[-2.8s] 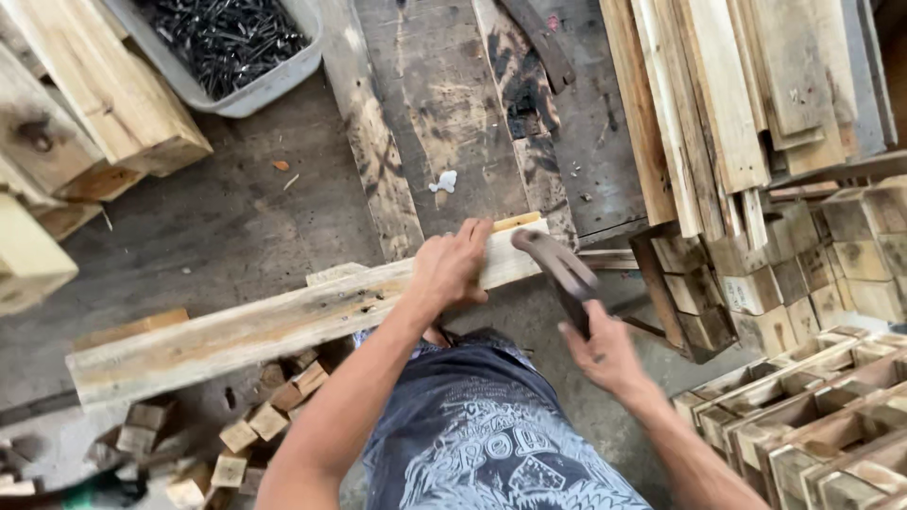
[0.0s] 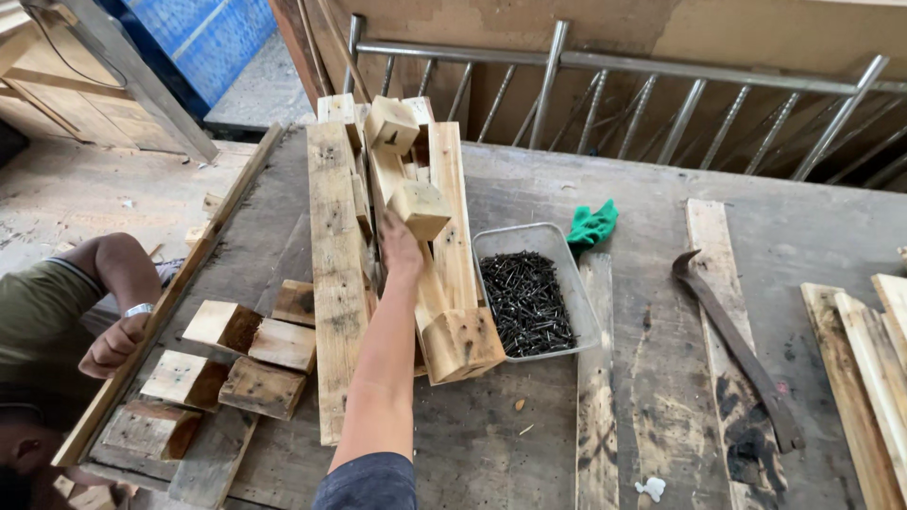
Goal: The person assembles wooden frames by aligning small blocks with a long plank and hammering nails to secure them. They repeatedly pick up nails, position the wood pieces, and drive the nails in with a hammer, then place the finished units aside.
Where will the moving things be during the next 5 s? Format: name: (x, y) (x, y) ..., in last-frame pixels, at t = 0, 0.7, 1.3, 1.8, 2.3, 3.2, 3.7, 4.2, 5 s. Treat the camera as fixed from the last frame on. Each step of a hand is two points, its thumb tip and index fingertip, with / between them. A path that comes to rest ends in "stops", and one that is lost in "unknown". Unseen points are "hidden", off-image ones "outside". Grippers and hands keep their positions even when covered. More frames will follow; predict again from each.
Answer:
assembled plank with three blocks: (421, 248) (406, 244) hidden hidden hidden (415, 356) stops
brownish wood block: hidden hidden hidden outside outside outside (507, 509) outside outside
left hand: (405, 229)/(378, 185) (424, 362)/(433, 350) outside/(564, 502) outside outside outside outside/(398, 491) outside/(541, 470) outside/(432, 482)

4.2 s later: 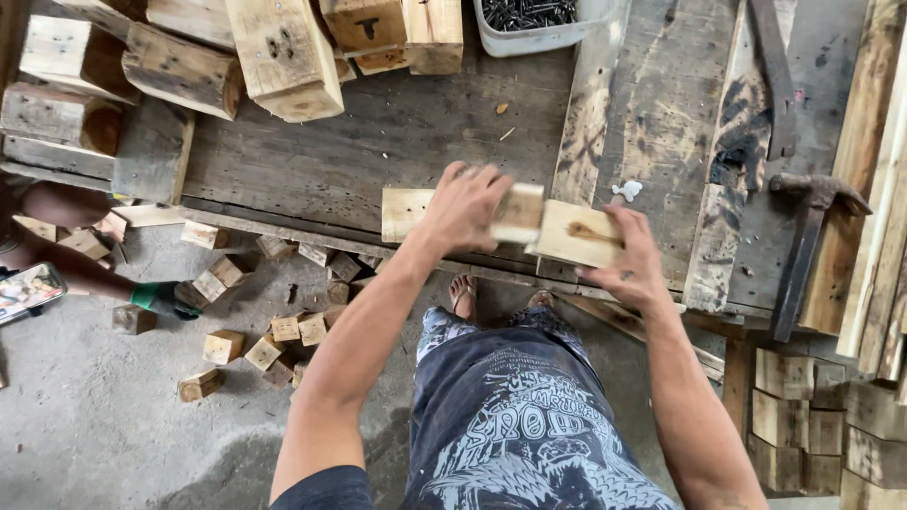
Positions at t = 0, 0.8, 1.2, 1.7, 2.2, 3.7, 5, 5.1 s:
pale wood block with nail holes: (410, 215) (560, 199) (560, 199) (560, 199) (560, 258) hidden (504, 236) (504, 236)
brownish wood block: (513, 213) (401, 225) (380, 229) (322, 216) (322, 216) hidden hidden hidden
pale wood block with a knot: (578, 234) (641, 264) (660, 286) (660, 290) (650, 273) stops
long pale plank: outside outside outside outside outside (495, 237) (514, 240) (514, 240)
left hand: (495, 241)/(515, 175) (376, 252)/(400, 194) (352, 262)/(378, 200) (477, 295)/(478, 195) (447, 294)/(483, 221) (423, 247)/(378, 240) outside outside
right hand: (579, 272)/(605, 206) (647, 302)/(678, 246) (691, 329)/(696, 264) (671, 328)/(693, 261) (831, 285)/(878, 270) (641, 306)/(633, 248) (735, 85)/(792, 45) (735, 76)/(785, 49)

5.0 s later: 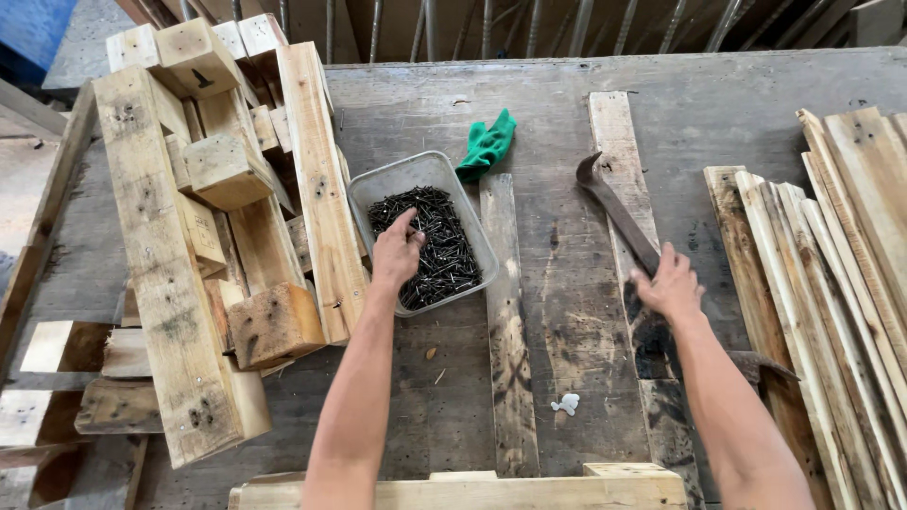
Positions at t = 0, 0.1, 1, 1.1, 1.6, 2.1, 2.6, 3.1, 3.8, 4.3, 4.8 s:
claw hammer: (758, 368) (758, 368) (745, 385) (749, 403) outside outside outside outside outside outside outside
handful of dark nails: (411, 234) (414, 242) (413, 256) (407, 262) (421, 292) (552, 451) (612, 488) (606, 489) (561, 508) outside outside
left hand: (424, 229)/(420, 206) (425, 229)/(425, 216) (400, 229)/(411, 236) (394, 234)/(404, 245) (409, 261)/(417, 272) (571, 455)/(566, 450) (629, 494)/(626, 483) (620, 491)/(626, 487) (571, 483)/(575, 500) outside outside
right hand: (632, 273)/(664, 236) (628, 267)/(660, 239) (730, 400)/(757, 401) (740, 406)/(747, 411) outside outside outside outside outside outside outside

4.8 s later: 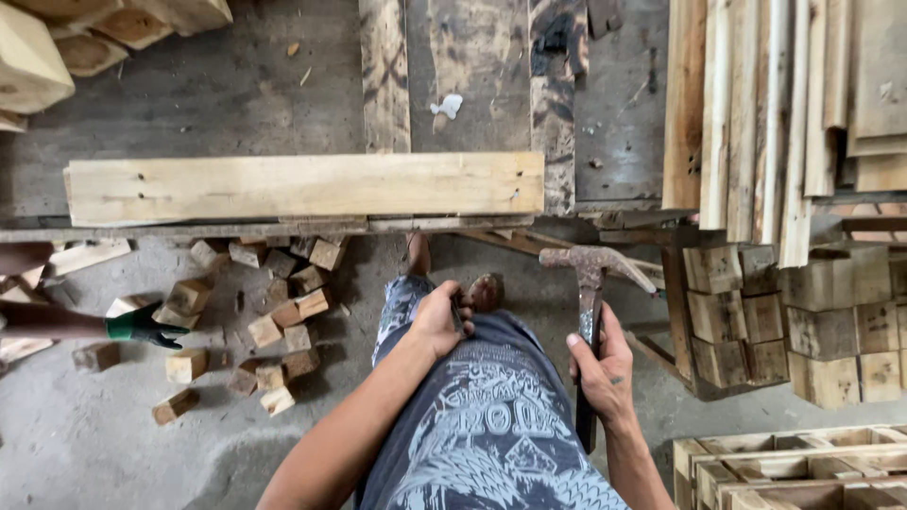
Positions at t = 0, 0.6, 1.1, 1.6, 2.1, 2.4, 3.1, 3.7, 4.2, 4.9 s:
claw hammer: (590, 319) (650, 300) (563, 242) (598, 316) (578, 330) (581, 330) (570, 286) (557, 281) (577, 298) (695, 279)
long pale plank: (306, 187) (306, 187) (306, 187) (315, 193) (332, 195) (333, 194) (334, 192) (336, 192) (343, 193) (313, 187)
handful of dark nails: (459, 310) (494, 201) (492, 200) hidden hidden hidden hidden hidden hidden hidden
left hand: (464, 279)/(470, 292) (513, 207)/(513, 201) (508, 209)/(506, 200) (446, 231)/(444, 151) (428, 228)/(434, 154) (428, 228)/(431, 160) (427, 225)/(434, 154) (425, 224)/(439, 157) (436, 228)/(436, 156) (453, 217)/(450, 159)
right hand: (572, 337)/(587, 299) (587, 302)/(605, 272) (561, 285)/(581, 241) (576, 332)/(609, 296) (558, 346)/(585, 313) (560, 347)/(584, 312) (551, 298)/(573, 263) (541, 288)/(558, 255) (557, 310)/(581, 279) (644, 314)/(659, 298)

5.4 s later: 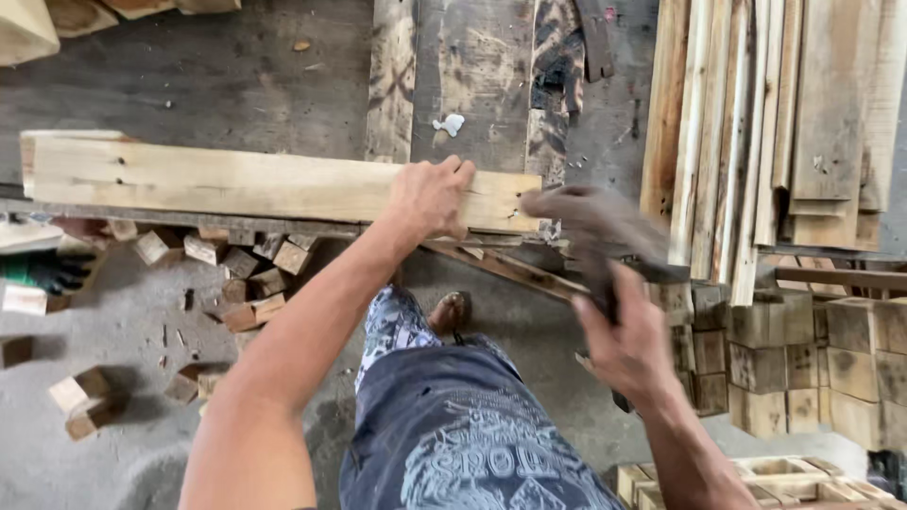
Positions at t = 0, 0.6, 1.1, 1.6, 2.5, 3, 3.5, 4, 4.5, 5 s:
claw hammer: (598, 262) (766, 388) (587, 272) (596, 276) (354, 219) (303, 195) (198, 142) (213, 169) (339, 203) (335, 194)
long pale plank: (286, 187) (281, 186) (272, 185) (279, 184) (309, 180) stops
handful of dark nails: hidden hidden hidden hidden (96, 206) (128, 152) (136, 172) (161, 168) (150, 260) (132, 234)
left hand: (457, 229)/(460, 171) (463, 234)/(464, 177) (470, 231)/(472, 180) (497, 205)/(502, 183) (100, 193)/(111, 189) (131, 138)/(126, 127) (149, 156)/(139, 140) (173, 157)/(170, 142) (113, 246)/(127, 233) (111, 219)/(119, 204)
right hand: (592, 300)/(612, 271) (585, 302)/(588, 281) (586, 297)/(604, 281) (568, 296)/(591, 292) (344, 261)/(351, 252) (293, 232)/(307, 224) (197, 186)/(224, 181) (223, 197)/(245, 188) (326, 229)/(347, 227) (325, 223)/(345, 215)

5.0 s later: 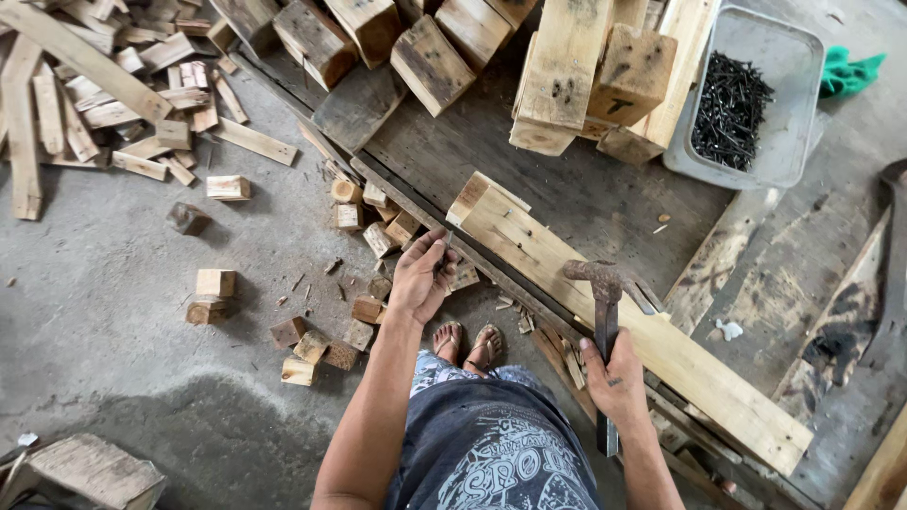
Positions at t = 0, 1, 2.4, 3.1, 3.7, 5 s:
claw hammer: (607, 326) (606, 335) (640, 299) (582, 294) (590, 300) (606, 298)
brownish wood block: (475, 194) (475, 194) (483, 211) stops
long pale plank: (635, 330) (635, 330) (632, 325) (626, 326) (622, 323) (608, 309)
handful of dark nails: (441, 258) (481, 240) hidden hidden hidden hidden
left hand: (439, 242)/(445, 232) (493, 239)/(494, 230) (495, 186)/(486, 172) (500, 186)/(497, 191) (508, 257)/(481, 217) (512, 249)/(496, 227)
right hand: (584, 342)/(601, 345) (578, 353)/(587, 356) (585, 327)/(636, 309) (579, 334)/(610, 310) (584, 330)/(613, 307) (598, 326)/(624, 301)

